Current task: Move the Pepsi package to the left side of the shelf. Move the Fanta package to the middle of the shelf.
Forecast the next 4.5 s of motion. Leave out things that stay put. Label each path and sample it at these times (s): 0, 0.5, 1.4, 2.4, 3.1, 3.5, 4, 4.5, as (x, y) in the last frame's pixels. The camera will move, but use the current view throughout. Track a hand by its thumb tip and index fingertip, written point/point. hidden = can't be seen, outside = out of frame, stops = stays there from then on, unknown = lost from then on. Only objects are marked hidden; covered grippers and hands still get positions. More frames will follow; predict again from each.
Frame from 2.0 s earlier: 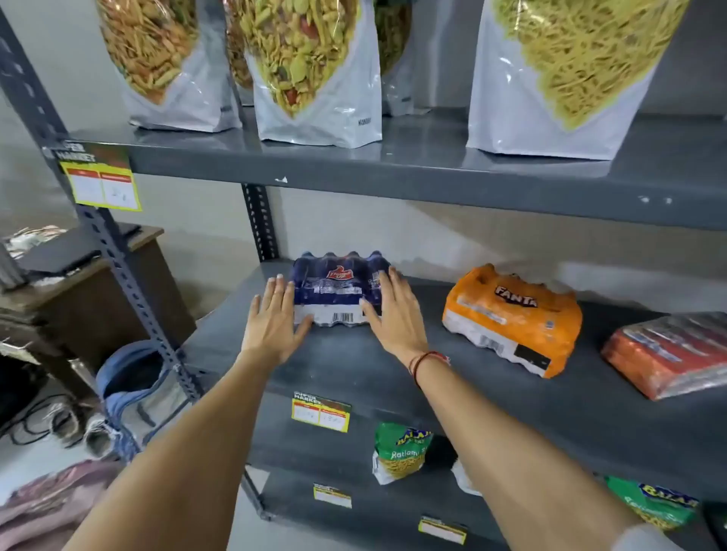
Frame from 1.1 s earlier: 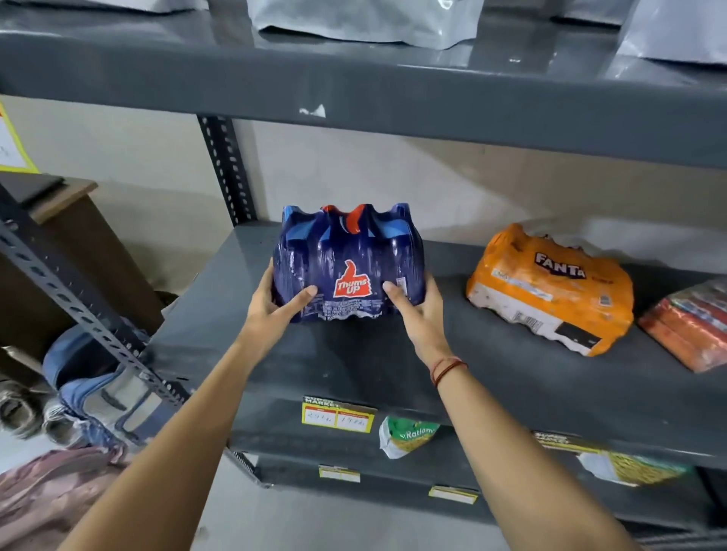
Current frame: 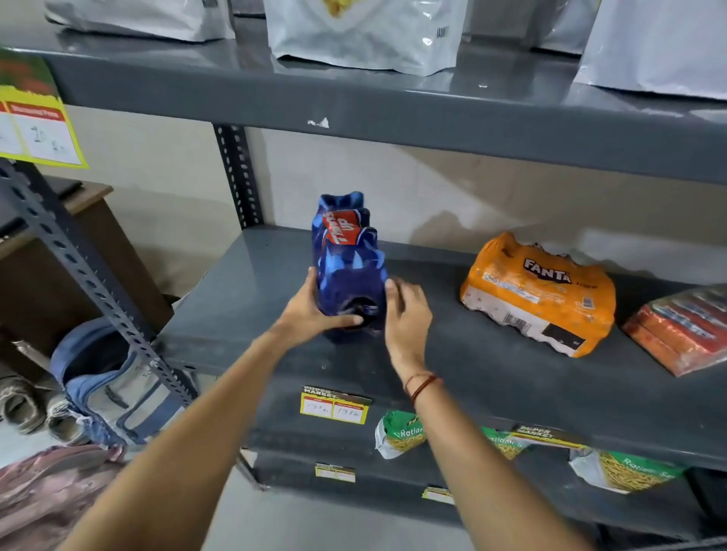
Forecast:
blue Thums Up bottle pack: (348, 261) (345, 263) (337, 261) (292, 302) (282, 306) stops
left hand: (363, 320)/(339, 273) (324, 311)/(287, 276) (293, 279)/(281, 266) (241, 327)/(232, 311) (479, 369)/(475, 357) (514, 263)/(482, 260) (511, 275)/(481, 264) (489, 333)/(459, 304)
right hand: (389, 284)/(384, 284) (377, 269)/(420, 252) (368, 289)/(392, 277) (324, 347)/(362, 334) (484, 329)/(492, 317) (590, 281)/(589, 309) (585, 297)/(588, 287) (570, 351)/(604, 299)

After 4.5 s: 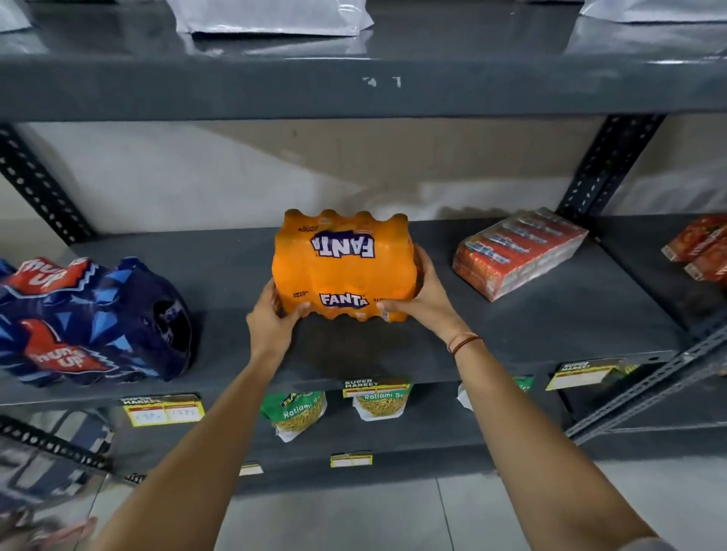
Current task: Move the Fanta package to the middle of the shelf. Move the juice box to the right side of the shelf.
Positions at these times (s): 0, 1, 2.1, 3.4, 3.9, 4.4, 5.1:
orange Fanta bottle pack: (344, 265) (324, 273) (318, 272) (315, 305) stops
red Maaza juice box pack: (519, 253) (519, 253) (519, 253) (519, 253) (496, 254) (493, 255) (531, 277)
left hand: (310, 301)/(284, 278) (305, 319)/(280, 303) (278, 296)/(261, 284) (393, 367)/(385, 352) (497, 264)/(472, 266) (518, 249)/(477, 243) (521, 282)/(475, 254)
right hand: (375, 301)/(410, 246) (358, 278)/(362, 282) (356, 276)/(376, 270) (427, 298)/(436, 288) (528, 226)/(549, 219) (541, 219)/(560, 225) (601, 274)/(640, 251)

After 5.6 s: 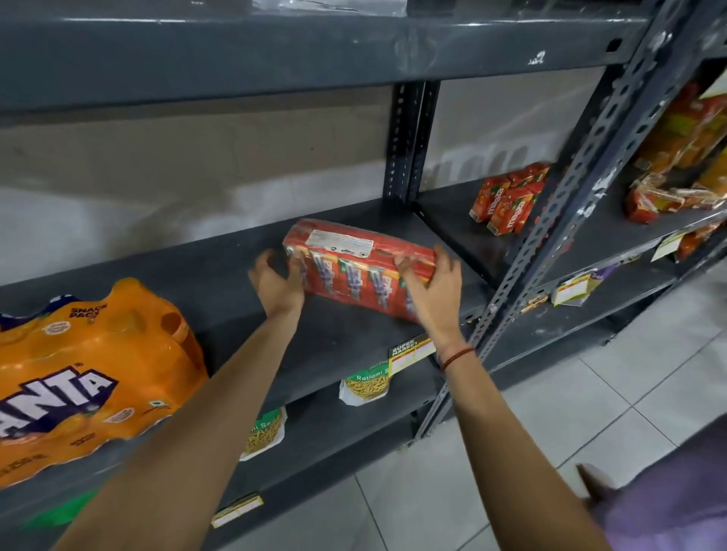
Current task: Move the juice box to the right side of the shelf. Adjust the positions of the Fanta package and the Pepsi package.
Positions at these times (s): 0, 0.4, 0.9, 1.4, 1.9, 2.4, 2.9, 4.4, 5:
orange Fanta bottle pack: (84, 375) (84, 375) (84, 375) (84, 375) (84, 375) (84, 375) (84, 375) (84, 375) (68, 376)
red Maaza juice box pack: (359, 269) (340, 288) (324, 282) (319, 278) (326, 274) (345, 291) (349, 299) (397, 277) (426, 265)
left hand: (298, 252)/(275, 250) (380, 382)/(345, 312) (341, 353)/(282, 301) (313, 336)/(274, 295) (277, 317)/(261, 302) (282, 342)/(269, 326) (292, 364)/(271, 341) (360, 343)/(339, 325) (45, 441)/outside
right hand: (398, 261)/(431, 249) (363, 295)/(388, 314) (345, 239)/(356, 251) (330, 228)/(358, 227) (377, 238)/(380, 251) (407, 265)/(408, 289) (414, 278)/(410, 292) (463, 285)/(469, 280) (149, 400)/(191, 342)

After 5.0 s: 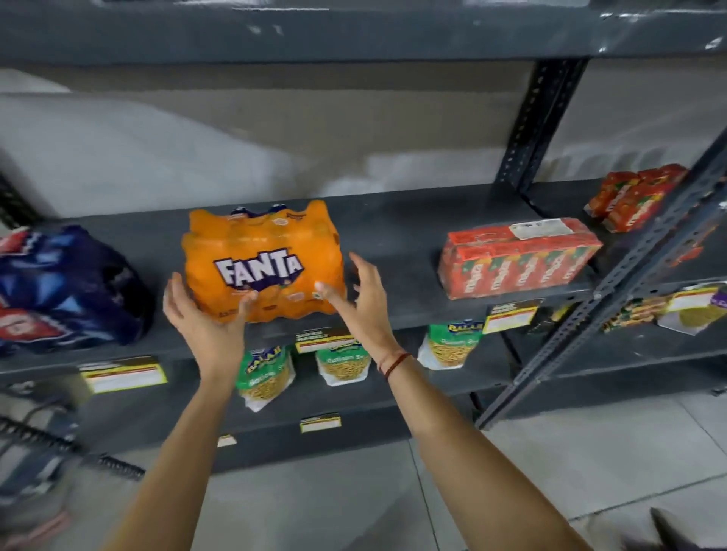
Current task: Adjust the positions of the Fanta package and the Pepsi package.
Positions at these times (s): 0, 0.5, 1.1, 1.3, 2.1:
blue Thums Up bottle pack: (62, 287) (62, 287) (62, 287) (62, 287) (19, 290)
orange Fanta bottle pack: (264, 262) (288, 262) (319, 261) (320, 262) (310, 261)
left hand: (256, 295)/(190, 273) (258, 299)/(215, 274) (287, 296)/(248, 273) (282, 299)/(250, 275) outside
right hand: (319, 285)/(345, 256) (336, 276)/(358, 250) (365, 276)/(389, 251) (367, 277)/(391, 253) (51, 328)/(108, 272)

